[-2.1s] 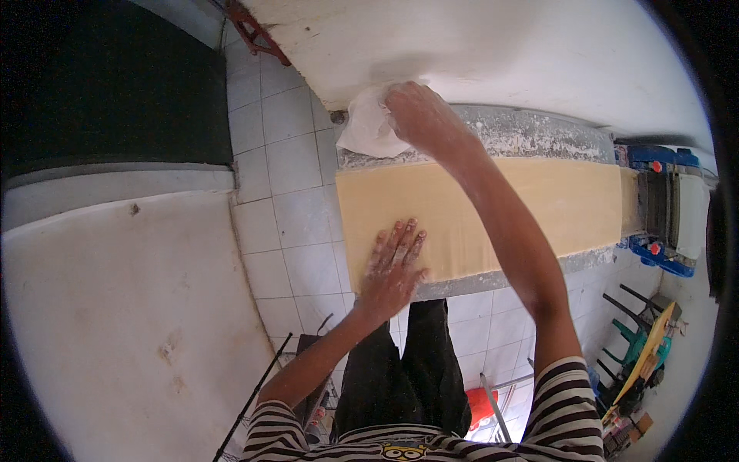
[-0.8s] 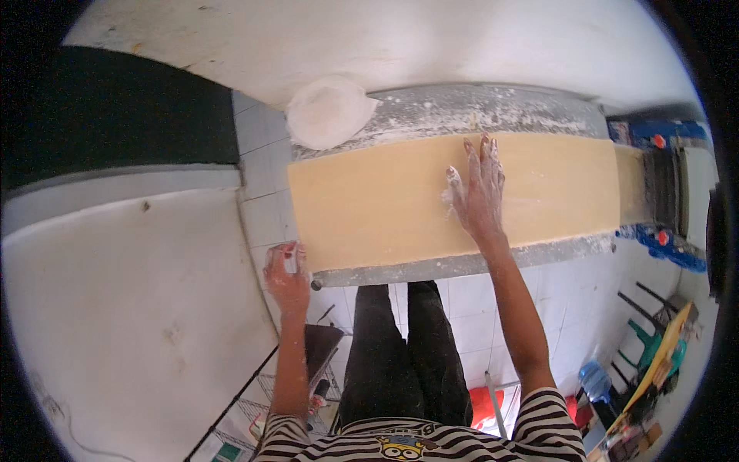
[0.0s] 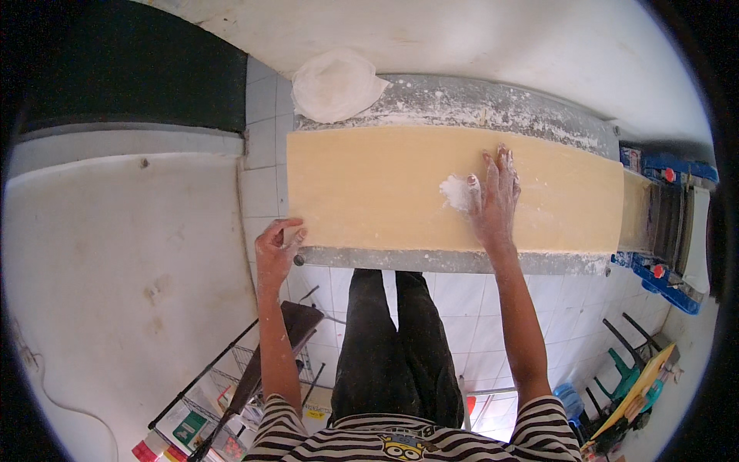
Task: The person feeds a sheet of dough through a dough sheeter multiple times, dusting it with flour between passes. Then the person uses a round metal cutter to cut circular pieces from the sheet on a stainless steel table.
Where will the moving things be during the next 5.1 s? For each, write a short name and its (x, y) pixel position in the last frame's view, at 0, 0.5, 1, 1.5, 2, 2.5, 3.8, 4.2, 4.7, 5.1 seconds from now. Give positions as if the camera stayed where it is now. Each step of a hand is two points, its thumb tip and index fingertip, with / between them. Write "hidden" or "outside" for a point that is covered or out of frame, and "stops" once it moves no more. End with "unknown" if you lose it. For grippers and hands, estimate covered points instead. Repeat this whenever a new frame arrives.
left hand: (305, 231)/(300, 224) (290, 233)/(283, 228) (354, 195)/(341, 160) (381, 206)/(375, 169) (416, 172)/(412, 136) (422, 180)/(416, 142) (297, 188)/(300, 153) (303, 184)/(295, 148) (347, 198)/(346, 161) (317, 181)/(313, 151)
right hand: (472, 179)/(488, 153) (362, 257)/(372, 211) (449, 158)/(487, 134) (569, 182)/(599, 180) (576, 159)/(600, 156) (533, 173)/(560, 153) (289, 194)/(303, 162) (413, 173)/(446, 161) (342, 91)/(344, 90) (440, 156)/(477, 147)

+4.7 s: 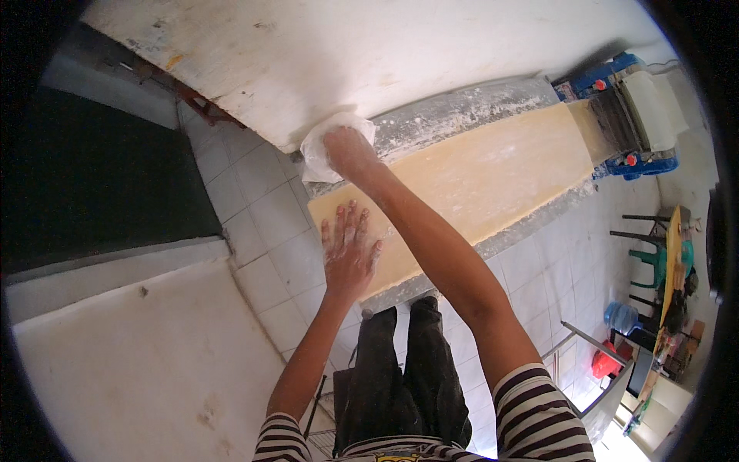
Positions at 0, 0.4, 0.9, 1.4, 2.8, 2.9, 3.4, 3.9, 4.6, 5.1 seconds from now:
long yellow dough sheet: (462, 191) (462, 191) (462, 191) (462, 191) (462, 191) (462, 191) (458, 180) (462, 161) (452, 155) (457, 164)
left hand: (379, 242)/(364, 209) (347, 238)/(330, 213) (296, 255)/(289, 226) (399, 256)/(381, 222) (536, 181)/(521, 152) (545, 175)/(530, 146) (591, 150)/(587, 127) (586, 126)/(590, 114) (562, 129)/(560, 121) (569, 128)/(571, 119)
right hand: (330, 150)/(330, 149) (437, 171)/(462, 150) (466, 184)/(497, 164) (480, 210)/(504, 190) (540, 123)/(548, 103) (536, 121)/(543, 100) (583, 136)/(585, 133) (569, 145)/(567, 142) (583, 134)/(587, 132) (574, 144)/(577, 141)

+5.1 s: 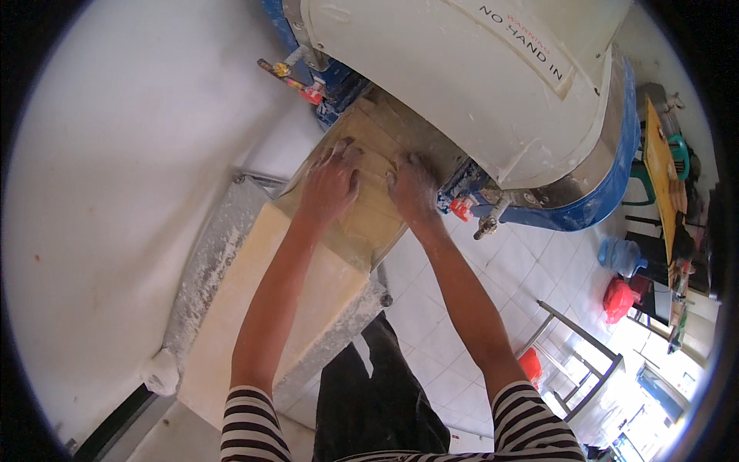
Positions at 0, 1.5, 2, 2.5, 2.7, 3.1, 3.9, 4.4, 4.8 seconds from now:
long yellow dough sheet: (256, 298) (292, 295) (270, 296) (297, 293) (287, 298) (287, 295) (292, 282) (297, 278) (294, 273)
left hand: (354, 173)/(355, 151) (297, 154)/(293, 145) (178, 357)/(168, 354) (228, 368)/(231, 372) (235, 361)/(234, 364) (228, 359)/(226, 356) (217, 368)/(209, 370) (204, 382)/(202, 380) (197, 390)/(194, 389)
right hand: (390, 174)/(398, 162) (368, 195)/(374, 183) (249, 415)/(230, 409) (261, 394)/(258, 388) (265, 366)/(260, 358) (297, 362)/(294, 355) (336, 351)/(331, 344) (357, 326)/(352, 318) (395, 266)/(396, 253)

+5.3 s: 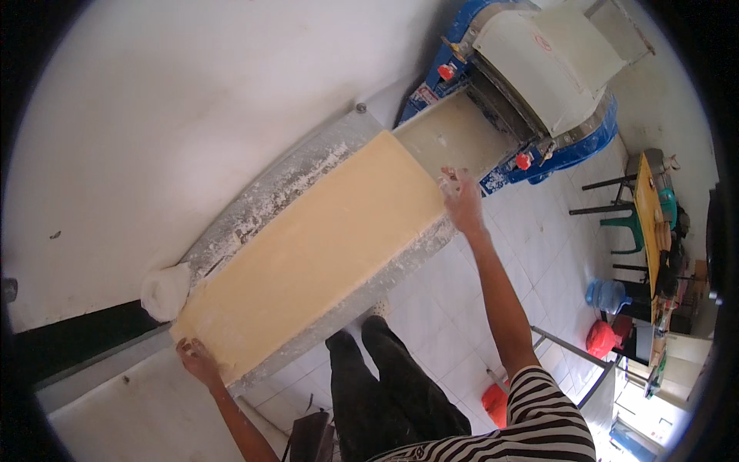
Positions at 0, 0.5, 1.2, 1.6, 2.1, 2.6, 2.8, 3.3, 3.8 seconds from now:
long yellow dough sheet: (314, 252) (311, 252) (328, 259) (347, 259) (351, 256) (349, 257) (347, 260) (342, 263) (341, 268)
left hand: (192, 339)/(187, 342) (203, 345)/(199, 346) (223, 358)/(214, 356) (187, 330)/(180, 319) (197, 314)/(192, 306) (196, 315)/(192, 306) (195, 312)/(191, 303) (191, 319)/(191, 311) (187, 324)/(185, 318)
right hand: (442, 182)/(444, 170) (415, 173)/(424, 144) (260, 336)/(265, 328) (260, 335)/(270, 332) (247, 363)/(259, 348) (231, 378)/(240, 361) (230, 384)/(236, 365) (229, 397)/(237, 374) (232, 400)/(240, 380)

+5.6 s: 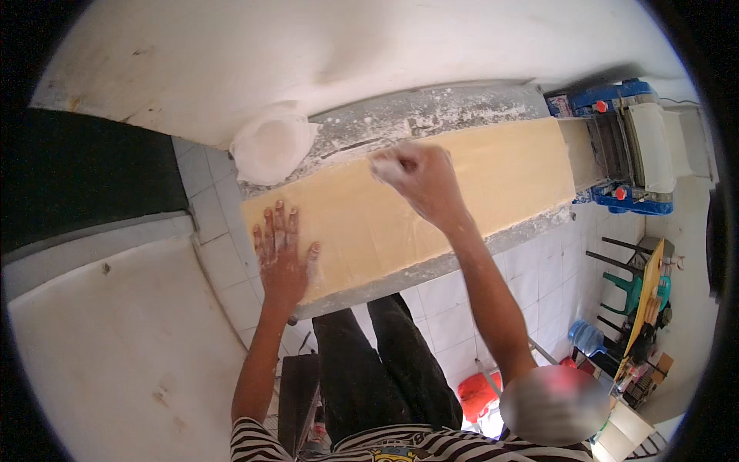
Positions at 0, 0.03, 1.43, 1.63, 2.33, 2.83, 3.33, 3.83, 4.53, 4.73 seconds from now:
left hand: (316, 245)/(293, 209) (315, 245)/(291, 210) (334, 256)/(305, 218) (385, 249)/(366, 210) (418, 256)/(416, 220) (295, 255)/(272, 226) (253, 283)/(232, 256) (264, 288)/(247, 251) (299, 233)/(277, 202) (296, 234)/(275, 204)
right hand: (368, 163)/(370, 154) (388, 174)/(391, 161) (484, 163)/(506, 139) (406, 197)/(413, 155) (533, 157)/(556, 151) (380, 184)/(403, 148) (273, 257)/(273, 210) (268, 227)/(277, 183) (335, 222)/(346, 181) (314, 200)/(323, 156)

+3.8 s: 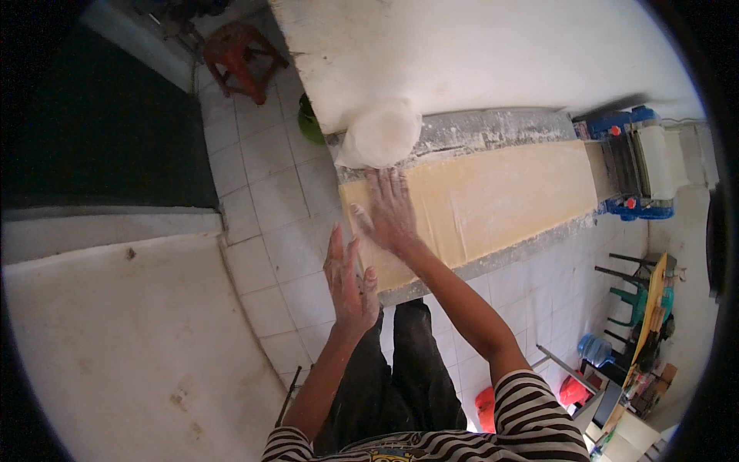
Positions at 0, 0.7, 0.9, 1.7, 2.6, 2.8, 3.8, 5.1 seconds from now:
white plastic flour bag: (381, 134) (381, 134) (381, 134) (381, 134) (370, 137) (433, 145) (484, 231) (462, 208)
small yellow dough scrap: hidden hidden hidden hidden hidden hidden (499, 198) (540, 283)
left hand: (373, 268)/(354, 232) (383, 226)/(365, 195) (379, 228)/(362, 197) (373, 213)/(354, 186) (342, 138)/(327, 134) (399, 149)/(376, 152) (478, 222)/(474, 222) (457, 189)/(451, 187)
right hand: (352, 219)/(369, 177) (417, 219)/(430, 182) (400, 197)/(412, 158) (409, 214)/(417, 176) (561, 231)/(539, 219) (548, 257)/(529, 252) (503, 320)/(498, 320) (539, 293)/(531, 284)

